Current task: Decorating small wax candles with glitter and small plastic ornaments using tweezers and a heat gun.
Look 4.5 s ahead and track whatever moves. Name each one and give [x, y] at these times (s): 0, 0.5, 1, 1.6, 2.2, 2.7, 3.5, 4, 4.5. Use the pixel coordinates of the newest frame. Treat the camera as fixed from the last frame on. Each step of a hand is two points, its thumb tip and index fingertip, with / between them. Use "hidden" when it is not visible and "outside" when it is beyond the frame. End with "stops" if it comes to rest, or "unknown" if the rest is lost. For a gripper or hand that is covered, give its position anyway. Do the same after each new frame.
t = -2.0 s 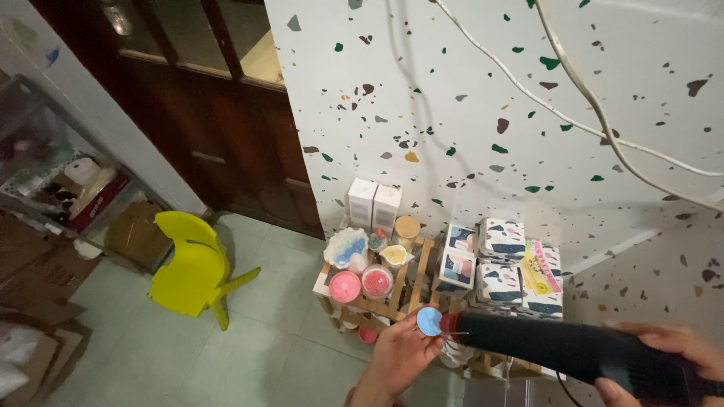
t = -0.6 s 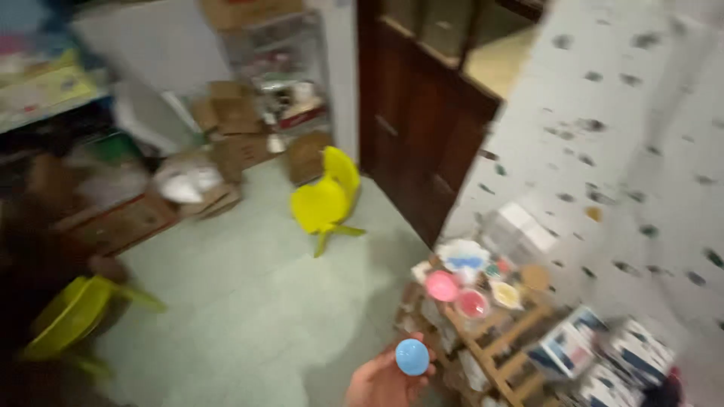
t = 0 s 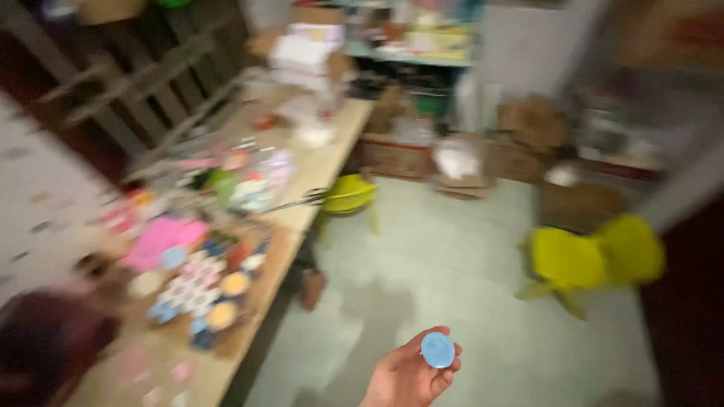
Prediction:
blue tealight candle: [438, 349] [142, 377] outside [34, 401] [45, 374] [39, 382] outside outside outside
left hand: [416, 341]/[443, 331] [120, 394]/[140, 358] outside outside/[29, 390] [22, 391]/[40, 362] [16, 396]/[36, 366] outside outside outside

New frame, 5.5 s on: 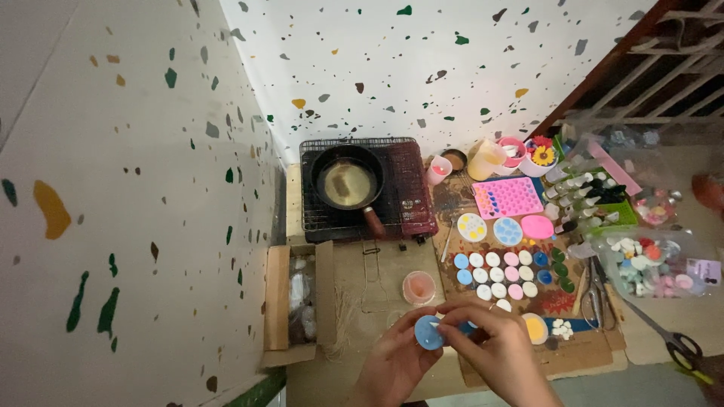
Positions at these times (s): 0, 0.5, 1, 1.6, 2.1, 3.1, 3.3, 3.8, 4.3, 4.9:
blue tealight candle: [430, 332] [431, 334] [430, 335] [412, 314] [415, 324] [421, 326] [420, 325] [426, 327] [439, 334] [442, 335]
left hand: [408, 324]/[429, 310] [412, 327]/[431, 313] [413, 329]/[431, 315] [393, 314]/[409, 298] [397, 320]/[417, 307] [404, 323]/[423, 309] [403, 320]/[422, 308] [408, 323]/[425, 310] [419, 329]/[440, 316] [424, 328]/[443, 316]
right hand: [444, 331]/[445, 322] [443, 331]/[446, 320] [442, 332]/[448, 326] [454, 332]/[452, 326] [423, 332]/[426, 329] [425, 346]/[429, 331] [427, 344]/[428, 331] [462, 333]/[456, 327] [449, 342]/[450, 327] [455, 344]/[448, 319]

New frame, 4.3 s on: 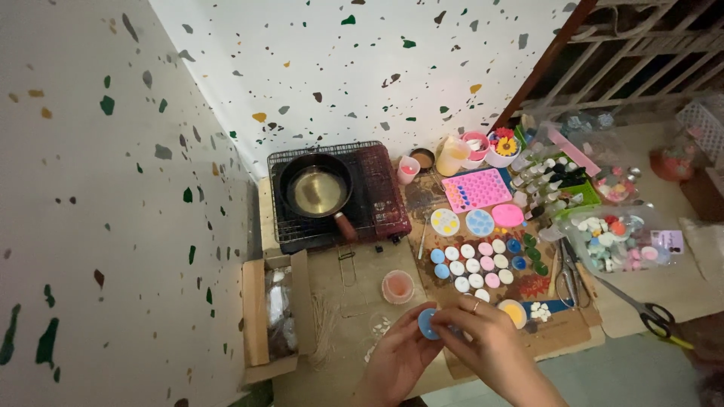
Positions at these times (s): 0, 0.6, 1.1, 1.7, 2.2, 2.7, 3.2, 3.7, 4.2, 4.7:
left hand: [411, 321]/[430, 306] [415, 319]/[433, 305] [419, 318]/[443, 314] [419, 317]/[444, 311] [417, 312]/[438, 304] [416, 311]/[437, 306] [416, 309]/[440, 304] [412, 308]/[433, 300] stops
right hand: [438, 330]/[438, 315] [445, 330]/[436, 307] [453, 320]/[440, 309] [460, 320]/[450, 311] [449, 326]/[442, 313] [449, 329]/[455, 313] [452, 323]/[463, 314] [447, 322]/[464, 318] [447, 323]/[462, 322] [449, 325]/[467, 319]

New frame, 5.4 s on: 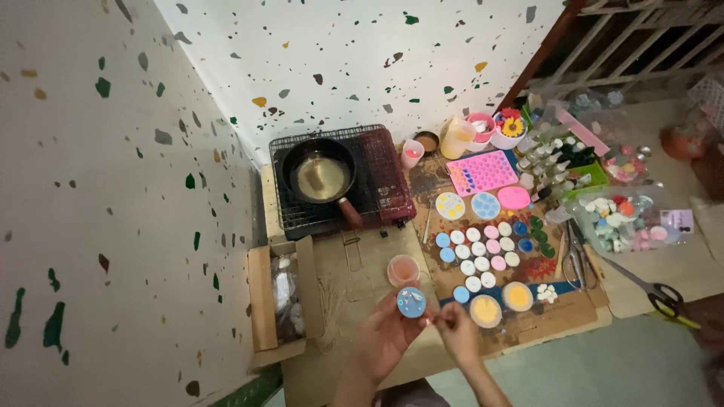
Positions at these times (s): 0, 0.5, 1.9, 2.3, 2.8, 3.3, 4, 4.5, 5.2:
blue tealight candle: [411, 302] [421, 308] [431, 323] [433, 324] [434, 323] [434, 327] [437, 329] [440, 334] [448, 331]
left hand: [392, 297]/[413, 284] [403, 305]/[420, 290] [415, 321]/[428, 303] [413, 321]/[430, 304] [412, 321]/[429, 304] [416, 325]/[430, 306] [418, 327]/[433, 309] [421, 331]/[438, 314] [433, 338]/[444, 319]
right hand: [438, 319]/[442, 314] [428, 325]/[433, 308] [442, 324]/[442, 313] [453, 327]/[453, 299] [447, 330]/[451, 303] [446, 333]/[452, 308] [448, 334]/[454, 307] [436, 344]/[449, 310] [446, 345]/[457, 313]

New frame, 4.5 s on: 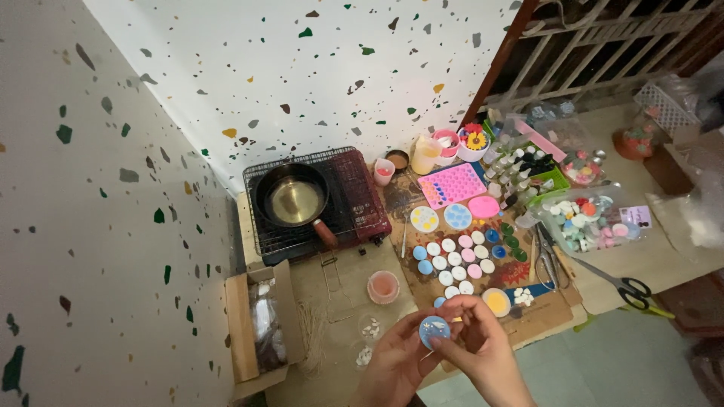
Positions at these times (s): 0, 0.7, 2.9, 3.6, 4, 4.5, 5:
blue tealight candle: [434, 332] [442, 312] hidden [370, 250] [379, 248] stops
blue tealight candle: [440, 303] [440, 303] [440, 303] [387, 270] [375, 262] [381, 264] [376, 252]
left hand: [417, 330]/[433, 312] [429, 337]/[440, 316] [341, 259]/[350, 251] [321, 276]/[329, 268] [311, 274]/[320, 264] [303, 276]/[311, 265] [365, 272]/[371, 267]
right hand: [433, 342]/[444, 308] [443, 343]/[452, 310] [444, 291]/[453, 265] [377, 272]/[379, 254] [383, 284]/[386, 266] [385, 280]/[391, 263] [384, 274]/[389, 253]

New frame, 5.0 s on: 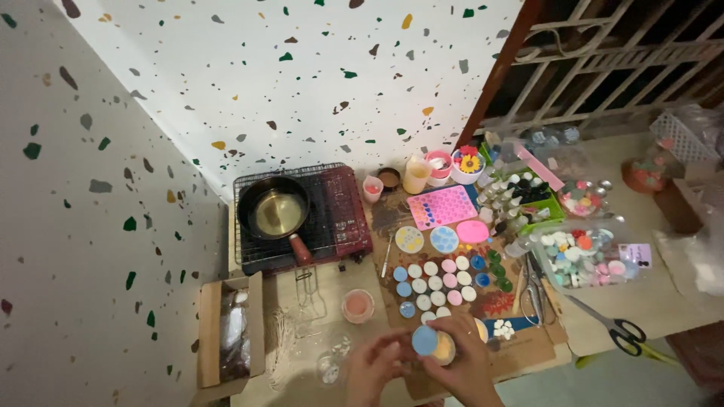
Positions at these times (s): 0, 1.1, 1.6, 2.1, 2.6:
blue tealight candle: [424, 340] [418, 326] [426, 338] stops
blue tealight candle: [400, 274] [400, 274] [400, 274] [410, 263] [580, 295]
left hand: [394, 345]/[401, 335] [366, 354]/[367, 354] [345, 355]/[354, 355] unknown
right hand: [421, 355]/[432, 324] [418, 340]/[424, 317] [412, 300]/[424, 283] [402, 285]/[411, 259] [459, 319]/[480, 275]

